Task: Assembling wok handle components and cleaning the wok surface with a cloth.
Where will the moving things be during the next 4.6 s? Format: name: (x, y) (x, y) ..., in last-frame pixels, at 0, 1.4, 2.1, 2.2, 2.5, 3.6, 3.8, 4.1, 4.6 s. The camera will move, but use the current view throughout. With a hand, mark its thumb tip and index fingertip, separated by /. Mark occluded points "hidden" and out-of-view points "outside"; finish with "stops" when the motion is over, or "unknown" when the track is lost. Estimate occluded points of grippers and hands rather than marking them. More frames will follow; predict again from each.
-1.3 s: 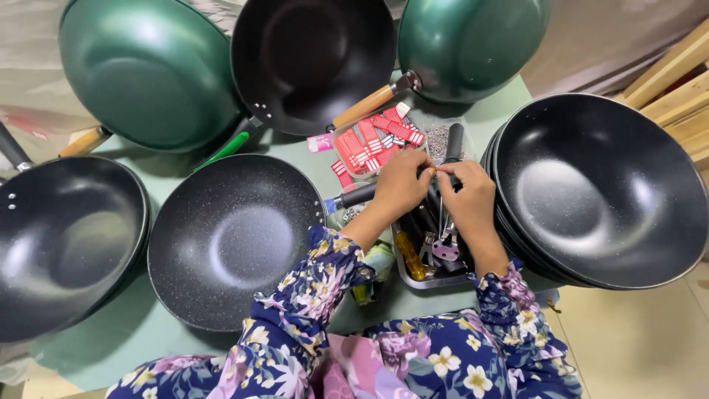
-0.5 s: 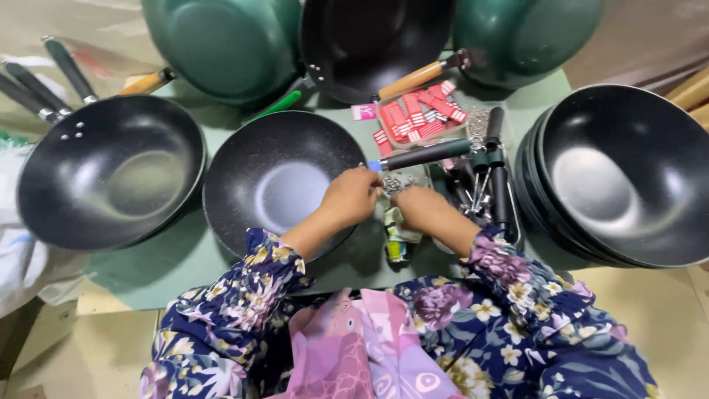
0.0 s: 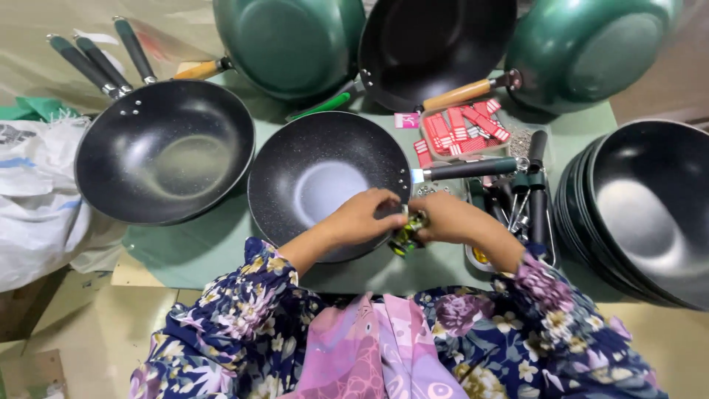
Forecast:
green and yellow patterned cloth: (409, 231) (304, 163) (375, 169) (360, 147) (319, 148) (373, 158) (346, 138) (304, 150) (354, 224)
left hand: (407, 218)/(398, 202) (312, 178)/(314, 172) (373, 187)/(382, 180) (363, 161)/(370, 157) (322, 160)/(325, 156) (369, 174)/(382, 163) (348, 154)/(355, 143) (308, 170)/(305, 164) (348, 249)/(359, 228)
right hand: (419, 232)/(409, 213) (426, 184)/(420, 175) (430, 187)/(424, 183) (427, 193)/(426, 186) (429, 194)/(428, 188) stops

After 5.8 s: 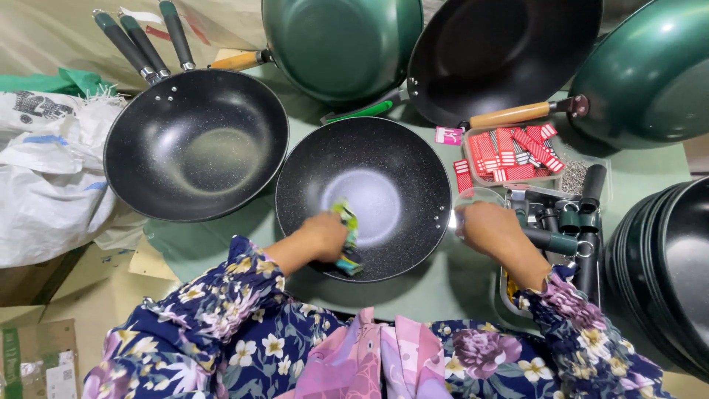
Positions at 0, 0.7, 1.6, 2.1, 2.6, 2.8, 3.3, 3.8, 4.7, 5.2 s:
green and yellow patterned cloth: (348, 235) (383, 150) (412, 231) (377, 136) (320, 197) (359, 243) (405, 176) (325, 164) (407, 176) (326, 156)
left hand: (344, 250)/(342, 238) (378, 178)/(389, 157) (401, 258)/(420, 235) (377, 174)/(388, 147) (326, 220)/(318, 207) (351, 265)/(362, 250) (395, 199)/(414, 179) (334, 195)/(328, 175) (398, 198)/(415, 182) (334, 189)/(330, 170)

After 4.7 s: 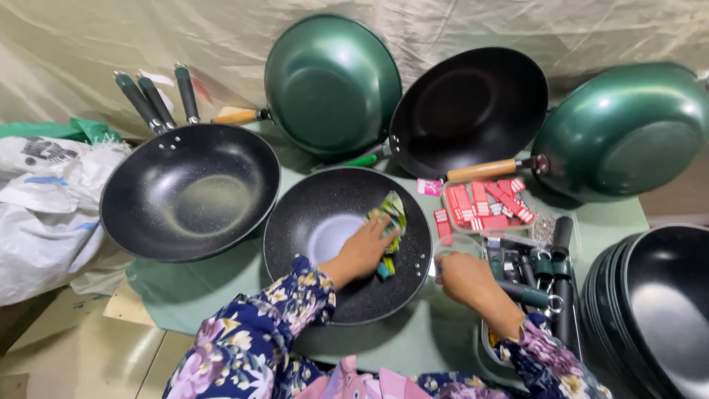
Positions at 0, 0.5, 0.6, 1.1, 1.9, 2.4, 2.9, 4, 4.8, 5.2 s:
green wok with speckled black interior and dark handle: (348, 245) (347, 246) (346, 245) (347, 245) (348, 245) (348, 246) (348, 245) (354, 240) (364, 213) (370, 228)
green and yellow patterned cloth: (391, 224) (315, 204) (309, 220) (368, 291) (325, 173) (334, 293) (391, 234) (351, 306) (385, 151) (400, 256)
left hand: (382, 245)/(398, 230) (322, 235)/(318, 217) (316, 249)/(310, 230) (351, 308)/(369, 298) (325, 203)/(328, 187) (332, 317)/(331, 303) (385, 269)/(398, 238) (320, 309)/(349, 295) (346, 191)/(377, 160) (400, 326)/(409, 264)
right hand: (443, 275)/(439, 269) (439, 279)/(437, 268) (438, 279)/(437, 267) (441, 276)/(439, 272) (441, 280)/(438, 270) (441, 281)/(438, 272) (444, 277)/(438, 270) (455, 268)/(468, 257) (460, 273)/(469, 284) (454, 266)/(474, 288)

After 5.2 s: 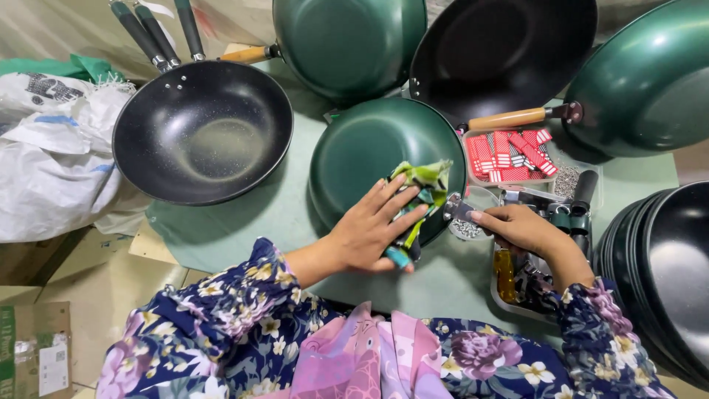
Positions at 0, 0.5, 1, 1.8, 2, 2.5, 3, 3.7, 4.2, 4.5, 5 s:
green wok with speckled black interior and dark handle: (387, 174) (388, 177) (385, 191) (383, 190) (382, 190) (383, 192) (382, 191) (387, 187) stops
green and yellow patterned cloth: (419, 199) (425, 117) (327, 146) (416, 173) (446, 152) (392, 112) (316, 156) (340, 211) (397, 140) (332, 127) (336, 214)
left hand: (415, 267)/(428, 207) (429, 151)/(433, 122) (335, 154)/(327, 141) (424, 224)/(429, 184) (450, 188)/(450, 170) (398, 118)/(390, 115) (324, 153)/(311, 151) (366, 255)/(346, 204) (401, 180)/(406, 146) (347, 146)/(337, 129) (359, 254)/(337, 206)
right hand: (472, 213)/(490, 236) (468, 212)/(484, 215) (463, 214)/(481, 218) (469, 215)/(483, 218) (469, 214)/(485, 218) (467, 211)/(483, 217) (467, 208)/(482, 217) (468, 209)/(486, 217) (471, 213)/(489, 215) (471, 212)/(485, 219) (468, 209)/(486, 220)

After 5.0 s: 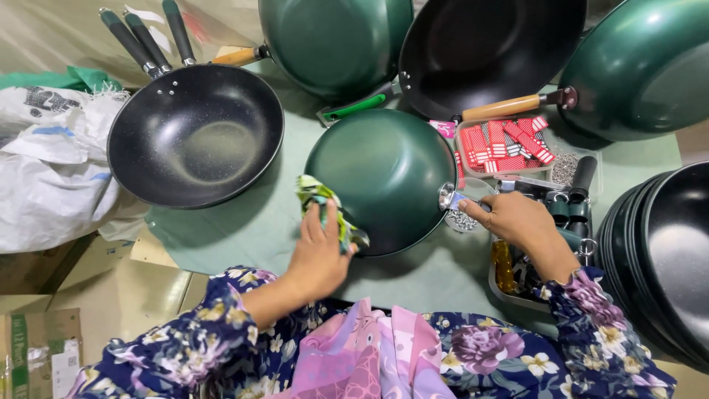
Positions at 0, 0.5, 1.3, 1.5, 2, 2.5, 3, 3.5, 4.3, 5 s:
green and yellow patterned cloth: (329, 209) (441, 163) (386, 105) (361, 109) (301, 164) (336, 240) (418, 193) (436, 126) (319, 135) (431, 144)
left hand: (354, 249)/(329, 202) (434, 208)/(449, 183) (393, 111)/(387, 109) (367, 111)/(359, 108) (321, 170)/(299, 159) (362, 284)/(334, 231) (409, 235)/(434, 210) (445, 150)/(442, 145) (326, 151)/(318, 135) (429, 171)/(435, 159)

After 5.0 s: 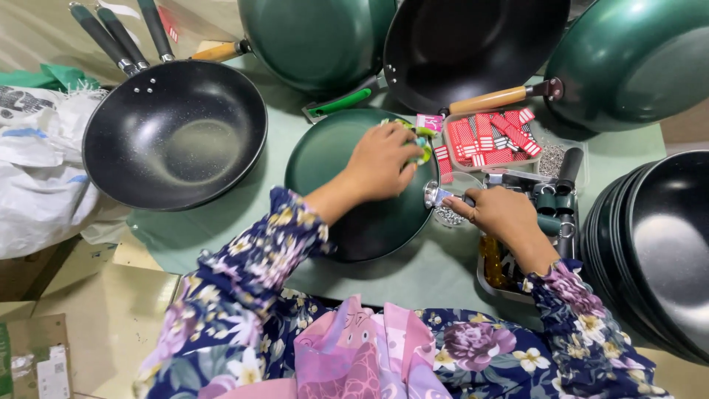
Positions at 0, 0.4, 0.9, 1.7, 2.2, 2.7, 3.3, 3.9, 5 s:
green and yellow patterned cloth: (417, 140) (371, 105) (299, 147) (341, 217) (427, 162) (369, 141) (316, 122) (342, 171) (282, 179)
left hand: (415, 166)/(421, 154) (376, 109)/(376, 111) (299, 137)/(298, 138) (365, 268)/(355, 221) (422, 198)/(434, 178) (419, 123)/(412, 123) (310, 129)/(311, 125) (346, 211)/(355, 177) (294, 178)/(282, 171)

